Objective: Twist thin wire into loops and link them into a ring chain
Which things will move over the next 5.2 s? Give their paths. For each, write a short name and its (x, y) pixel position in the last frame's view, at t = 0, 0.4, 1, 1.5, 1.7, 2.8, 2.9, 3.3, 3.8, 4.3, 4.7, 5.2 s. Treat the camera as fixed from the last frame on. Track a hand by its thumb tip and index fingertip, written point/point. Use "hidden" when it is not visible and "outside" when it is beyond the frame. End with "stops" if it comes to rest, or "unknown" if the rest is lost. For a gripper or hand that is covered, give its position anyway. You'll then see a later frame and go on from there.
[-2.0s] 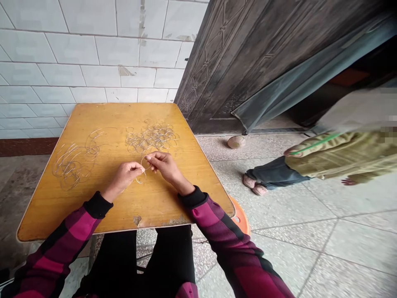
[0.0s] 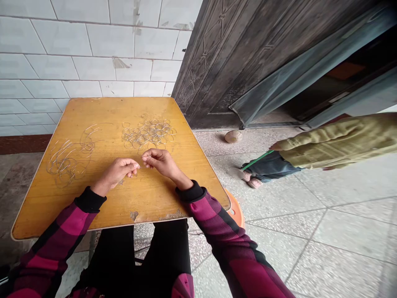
thin silver wire loop: (141, 163) (141, 166) (141, 165) (141, 164) (142, 163) (141, 165) (141, 165) (138, 166) (136, 168) (136, 171) (136, 174) (136, 174)
right hand: (143, 159)/(143, 162) (143, 162)/(141, 166) (143, 163)/(141, 166) (143, 161)/(143, 163) (146, 155)/(145, 160) (144, 158)/(144, 160) (144, 157)/(144, 160) (143, 154)/(144, 158) (146, 153)/(141, 154) (141, 162)/(139, 161) stops

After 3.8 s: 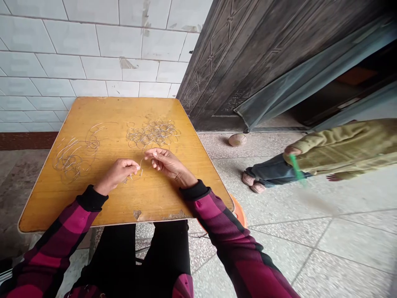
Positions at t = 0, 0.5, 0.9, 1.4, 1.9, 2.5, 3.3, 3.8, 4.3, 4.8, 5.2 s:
thin silver wire loop: (141, 166) (141, 169) (142, 172) (142, 172) (142, 171) (142, 163) (158, 163) (183, 158) stops
left hand: (140, 167)/(137, 173) (141, 168)/(139, 174) (142, 169)/(140, 175) (142, 170)/(140, 175) (142, 169)/(140, 174) (137, 160)/(135, 165) (142, 161)/(140, 165) (133, 157)/(132, 158) (78, 154)/(79, 155) unknown
right hand: (151, 152)/(147, 153) (147, 161)/(144, 159) (147, 161)/(145, 161) (148, 161)/(147, 161) (146, 159)/(145, 159) (146, 158)/(149, 165) (160, 164)/(163, 169) (184, 158)/(188, 163) (172, 159)/(173, 164) (153, 167)/(154, 170) (152, 169)/(153, 171)

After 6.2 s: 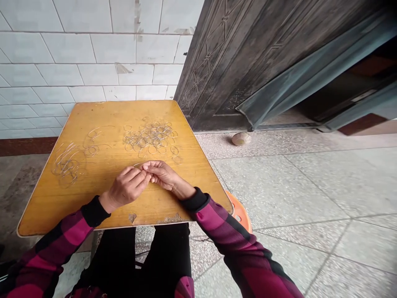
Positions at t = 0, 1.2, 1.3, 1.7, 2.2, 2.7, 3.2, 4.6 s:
thin silver wire strand: (144, 167) (139, 171) (139, 171) (138, 170) (138, 170) (139, 167) (145, 171) (141, 175)
left hand: (146, 183)/(153, 182) (136, 166)/(135, 169) (136, 166)/(135, 169) (136, 166)/(137, 170) (136, 167)/(136, 172) (136, 167)/(136, 164) (141, 168)/(141, 169) (132, 163)/(132, 160)
right hand: (144, 167)/(143, 168) (140, 168)/(138, 169) (139, 169)/(137, 170) (138, 170)/(138, 173) (141, 170)/(138, 163) (143, 166)/(138, 163) (140, 171)/(135, 165) (140, 183)/(135, 179)

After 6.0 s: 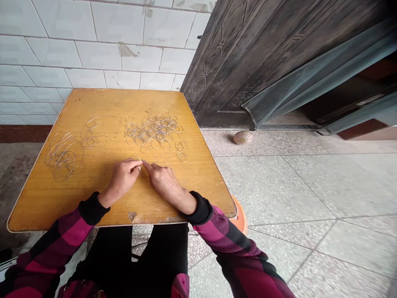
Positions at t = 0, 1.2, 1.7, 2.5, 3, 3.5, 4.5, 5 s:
thin silver wire strand: (142, 163) (143, 167) (142, 171) (142, 175) (143, 178) (145, 178) (141, 176) (141, 176)
left hand: (138, 166)/(142, 172) (139, 167)/(141, 170) (138, 169)/(140, 167) (143, 171)/(140, 176) (146, 173)/(143, 179) (148, 178)/(144, 184) (145, 172)/(144, 177) (147, 174)/(145, 179)
right hand: (151, 171)/(142, 160) (147, 167)/(142, 168) (150, 168)/(144, 170) (156, 156)/(149, 154) (150, 160)/(148, 157) (148, 169)/(143, 169) (145, 166)/(143, 163) (144, 169)/(144, 167)

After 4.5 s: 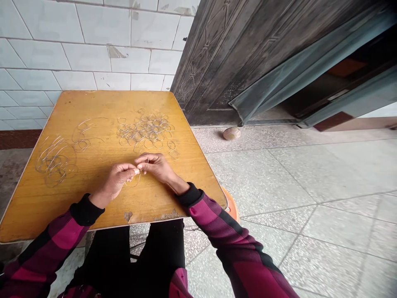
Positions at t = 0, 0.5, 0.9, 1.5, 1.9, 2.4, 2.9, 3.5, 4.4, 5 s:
thin silver wire strand: (135, 176) (135, 176) (132, 176) (130, 171) (131, 171) (129, 161) stops
left hand: (139, 172)/(138, 177) (141, 173)/(139, 179) (140, 172)/(137, 178) (134, 166)/(132, 172) (134, 166)/(131, 172) (128, 159)/(126, 162) (128, 157)/(127, 161) (128, 160)/(127, 164) (128, 159)/(124, 166) (127, 156)/(128, 159)
right hand: (138, 166)/(136, 163) (137, 169)/(137, 167) (135, 168)/(136, 166) (140, 157)/(135, 153) (141, 157)/(134, 155) (135, 162)/(134, 156) (133, 163)/(130, 164) (132, 165)/(131, 164) (126, 173)/(127, 170) (133, 161)/(134, 166)

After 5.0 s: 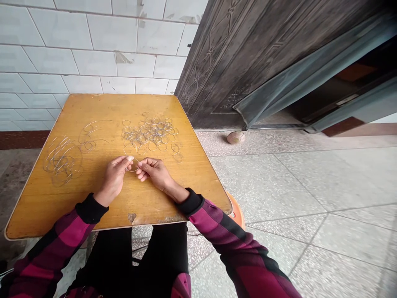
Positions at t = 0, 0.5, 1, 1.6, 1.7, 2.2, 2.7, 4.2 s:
left hand: (132, 158)/(133, 161) (128, 161)/(125, 146) (127, 162)/(132, 160) (129, 162)/(131, 163) (129, 162)/(131, 164) (130, 164)/(131, 168) (131, 165)/(131, 170) (136, 170)/(136, 170)
right hand: (138, 163)/(138, 168) (142, 162)/(144, 168) (143, 164)/(144, 169) (140, 166)/(142, 172) (140, 166)/(142, 172) (140, 168)/(141, 173) (138, 172)/(141, 177) (139, 172)/(142, 177)

